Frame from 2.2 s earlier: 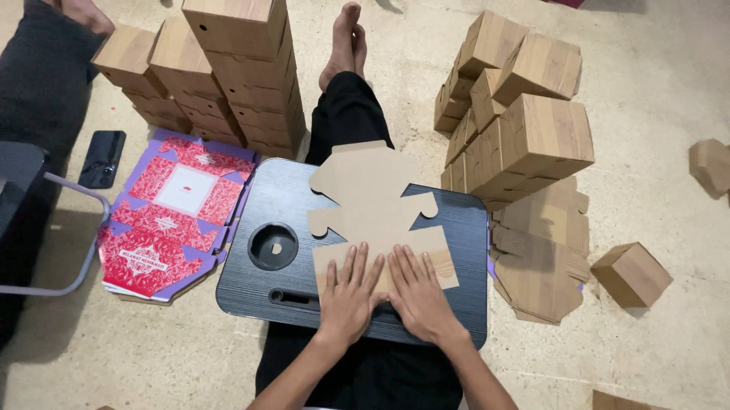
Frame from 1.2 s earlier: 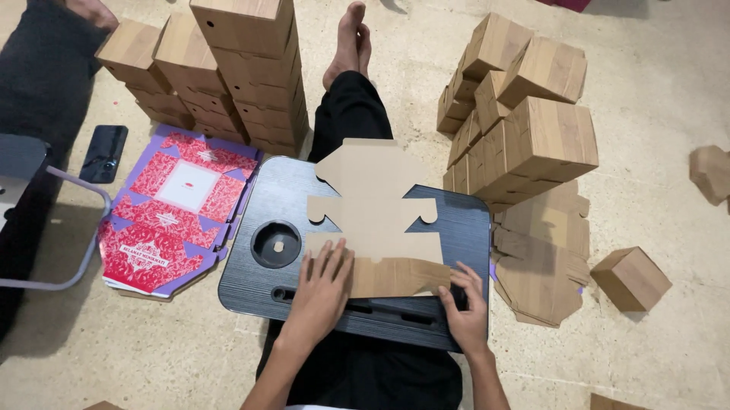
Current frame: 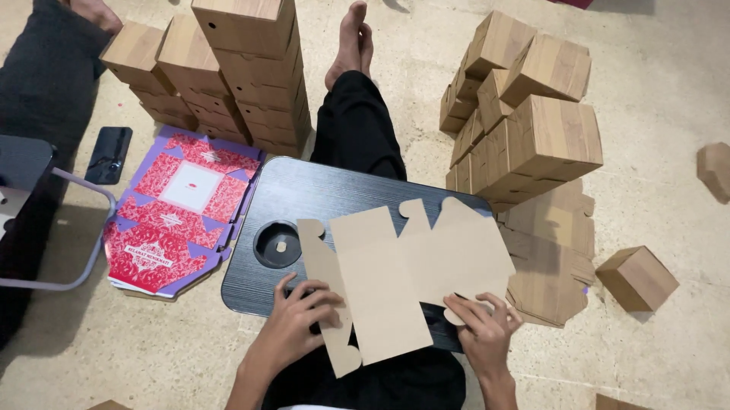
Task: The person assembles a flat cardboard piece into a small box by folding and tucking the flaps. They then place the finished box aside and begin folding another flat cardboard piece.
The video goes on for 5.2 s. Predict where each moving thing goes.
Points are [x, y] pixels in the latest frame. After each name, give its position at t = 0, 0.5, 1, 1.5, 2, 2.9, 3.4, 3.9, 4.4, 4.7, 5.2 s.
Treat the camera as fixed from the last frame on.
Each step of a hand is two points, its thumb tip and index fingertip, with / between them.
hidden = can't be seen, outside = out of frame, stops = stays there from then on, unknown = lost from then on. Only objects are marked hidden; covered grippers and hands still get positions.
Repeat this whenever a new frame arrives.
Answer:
brown die-cut cardboard box blank: [407, 274] [425, 272] [426, 262] [422, 259] stops
left hand: [340, 333]/[335, 326] [350, 292]/[322, 237] [344, 264]/[337, 231] [354, 282]/[339, 235] [311, 248]/[321, 224] [360, 198]/[344, 189] [358, 193]/[337, 190] [339, 223]/[346, 221] [342, 241]/[348, 226] [355, 260]/[353, 221] [333, 230]/[316, 191]
right hand: [474, 316]/[448, 300] [428, 352]/[436, 301] [386, 309]/[376, 283] [356, 304]/[361, 285] [355, 306]/[349, 282] [356, 300]/[347, 284] stops

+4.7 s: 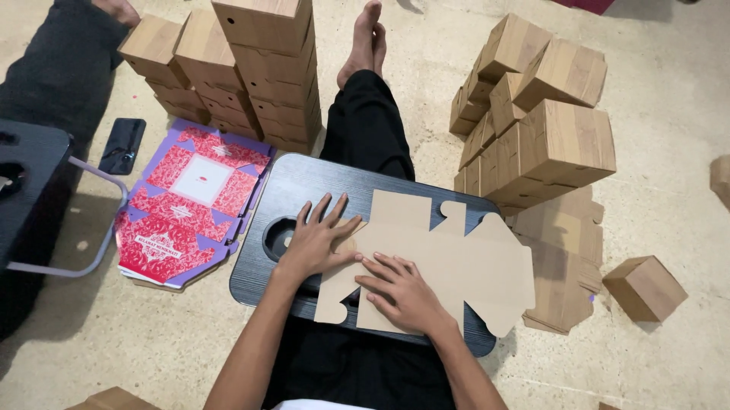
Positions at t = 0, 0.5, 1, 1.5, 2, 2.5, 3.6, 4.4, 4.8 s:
left hand: [363, 259]/[362, 220] [342, 228]/[326, 189] [362, 241]/[361, 216] [356, 255]/[375, 234] [374, 349]/[407, 306] [384, 294]/[389, 288] [390, 288]/[396, 282] [390, 290]/[392, 285] [392, 285]/[395, 278]
right hand: [364, 296]/[355, 281] [367, 293]/[359, 282] [370, 290]/[361, 284] [438, 327]/[445, 289] [438, 340]/[440, 299] [461, 317]/[442, 296] [430, 289]/[427, 273] [411, 289]/[408, 275] [411, 291]/[399, 276]

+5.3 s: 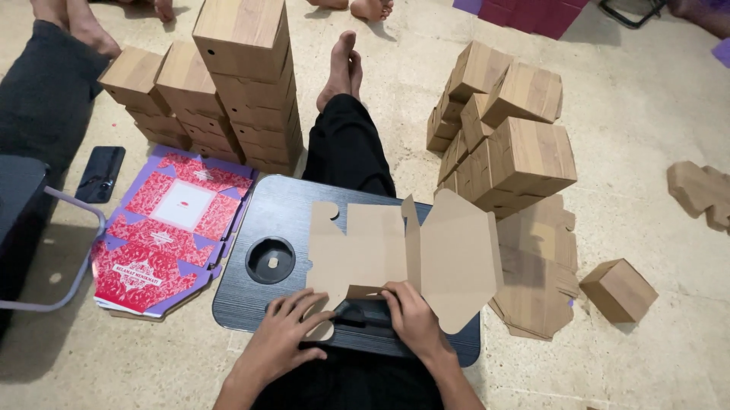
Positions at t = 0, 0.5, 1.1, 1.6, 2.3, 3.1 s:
brown die-cut cardboard box blank: [406, 261] [405, 262] [400, 266] [402, 265] [375, 267] [382, 270]
left hand: [324, 357]/[333, 314] [336, 315]/[336, 308] [353, 309]/[352, 300] [359, 303]/[371, 293] [334, 329]/[345, 302] [372, 309]/[387, 305]
right hand: [386, 294]/[384, 291] [378, 299]/[379, 295] [379, 303]/[372, 302] [379, 305]/[367, 299] [402, 292]/[397, 296] [378, 384]/[370, 372]

